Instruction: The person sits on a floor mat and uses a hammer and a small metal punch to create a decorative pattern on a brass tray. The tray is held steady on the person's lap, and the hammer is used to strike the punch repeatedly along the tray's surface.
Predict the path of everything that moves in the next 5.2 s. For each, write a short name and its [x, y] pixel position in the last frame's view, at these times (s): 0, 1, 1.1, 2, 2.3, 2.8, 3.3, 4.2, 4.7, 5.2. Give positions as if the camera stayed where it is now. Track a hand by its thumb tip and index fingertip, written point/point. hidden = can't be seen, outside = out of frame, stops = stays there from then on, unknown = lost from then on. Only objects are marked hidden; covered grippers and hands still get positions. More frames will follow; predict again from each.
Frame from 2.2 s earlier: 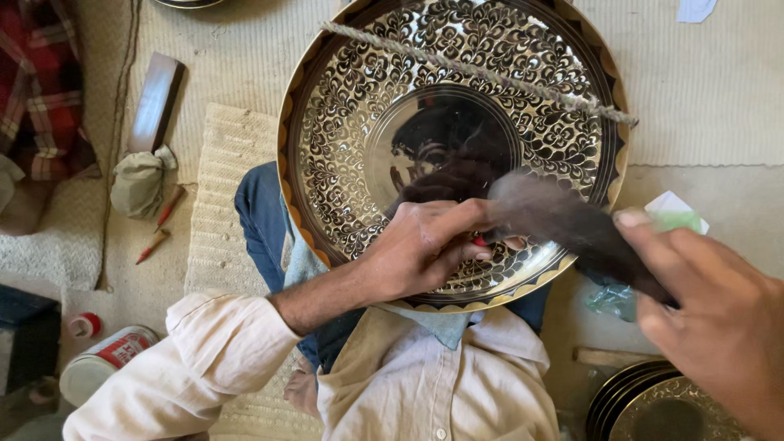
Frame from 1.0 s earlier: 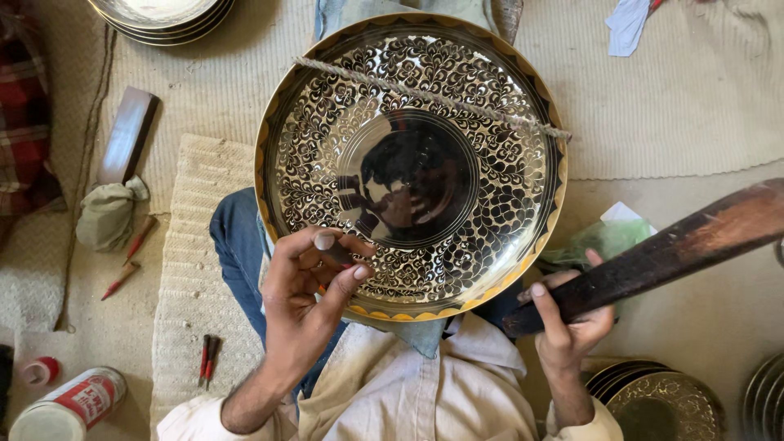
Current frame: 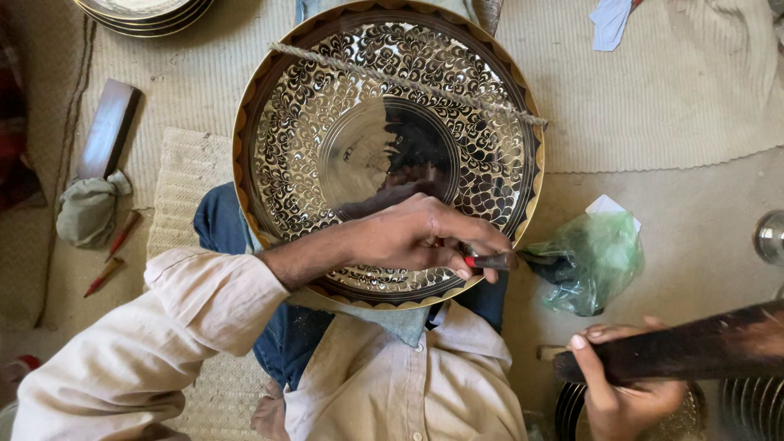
dark wooden mallet stick: [686, 349] [670, 292] [694, 341] [645, 249] [571, 264] [665, 253] [579, 268] [631, 246] [606, 179] [604, 219]
small metal punch with red band: [490, 261] [493, 252] [492, 251] [493, 251] [489, 253] [494, 253] [491, 255] [333, 220] [344, 245] [333, 219]
large engraved brass tray: [388, 154] [388, 154] [388, 154] [388, 154] [388, 154] [388, 154] [388, 154] [400, 158] [411, 159] [403, 160]
left hand: [471, 272]/[514, 249] [470, 262]/[514, 235] [473, 268]/[512, 237] [477, 273]/[510, 238] [477, 274]/[510, 237] [478, 275]/[513, 240] [478, 277]/[516, 241] [359, 243]/[333, 208] [350, 233]/[344, 220] [353, 228]/[337, 203]
right hand: [583, 340]/[628, 335] [597, 333]/[695, 294] [614, 330]/[734, 307] [595, 313]/[633, 250] [599, 315]/[630, 258] [605, 314]/[642, 247] [605, 313]/[622, 259] [537, 262]/[579, 233] [528, 232]/[558, 220] [517, 253]/[546, 238]

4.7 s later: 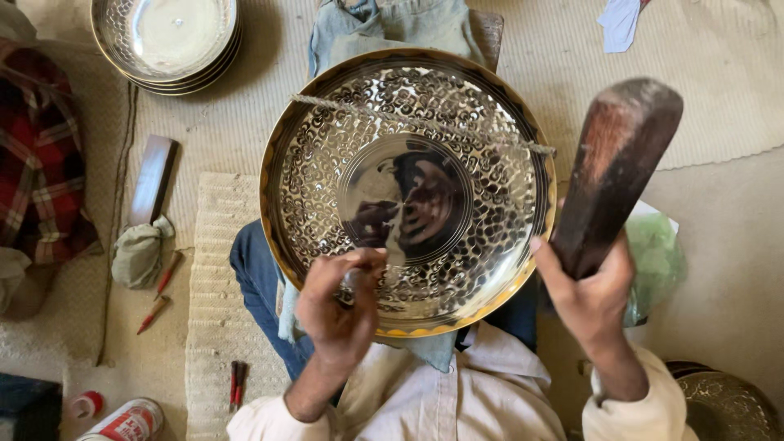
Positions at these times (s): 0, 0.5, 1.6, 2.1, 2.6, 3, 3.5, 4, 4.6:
dark wooden mallet stick: [610, 184] [615, 224] [626, 258] [631, 239] [493, 270] [554, 204] [460, 248] [468, 235] [480, 226]
small metal punch with red band: [356, 277] [344, 253] [364, 262] [366, 256] [364, 259] [368, 253] [365, 259] [366, 252] [372, 253]
left hand: [362, 265]/[353, 255] [365, 258]/[346, 238] [370, 282]/[361, 252] [372, 274]/[364, 245] [370, 273]/[365, 243] [370, 273]/[361, 246] [367, 268]/[360, 235] [365, 267]/[359, 238] [370, 270]/[368, 238]
right hand: [537, 243]/[567, 228] [530, 265]/[558, 246] [554, 310]/[589, 302] [550, 300]/[607, 244] [551, 316]/[497, 253] [543, 281]/[570, 213] [533, 292]/[484, 235] [524, 290]/[499, 217] [530, 282]/[518, 212]

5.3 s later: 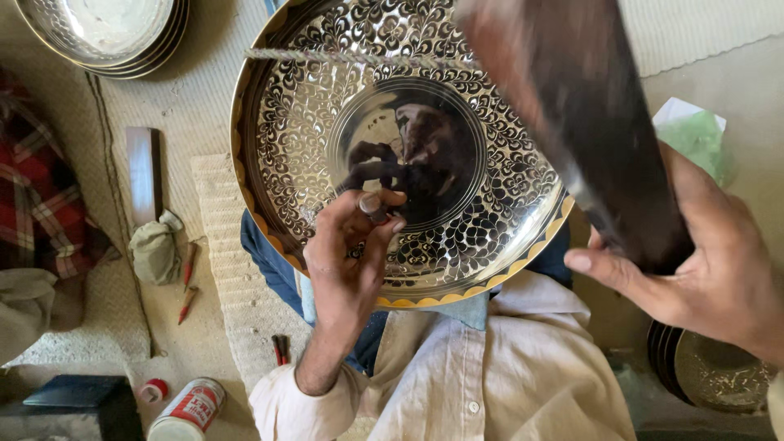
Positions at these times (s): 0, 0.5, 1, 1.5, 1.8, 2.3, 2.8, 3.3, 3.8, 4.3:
dark wooden mallet stick: [588, 129] [662, 118] [487, 193] [464, 159] [482, 183] [476, 174] [637, 146] [509, 188] [527, 187] [522, 195]
small metal punch with red band: [372, 208] [377, 214] [377, 210] [376, 207] [374, 206] [371, 205] [405, 210] stops
left hand: [388, 222]/[366, 197] [389, 228]/[368, 198] [390, 225]/[372, 203] [389, 224]/[377, 197] [391, 224]/[375, 204] [390, 222]/[372, 196] [403, 223]/[409, 196] stops
right hand: [584, 261]/[617, 146] [591, 220]/[575, 173] [594, 190]/[512, 175] [565, 209]/[519, 122] [586, 181]/[502, 149] [583, 198]/[515, 158] [602, 215]/[656, 180] [568, 237]/[561, 169] [573, 241]/[572, 155] [608, 241]/[573, 177]

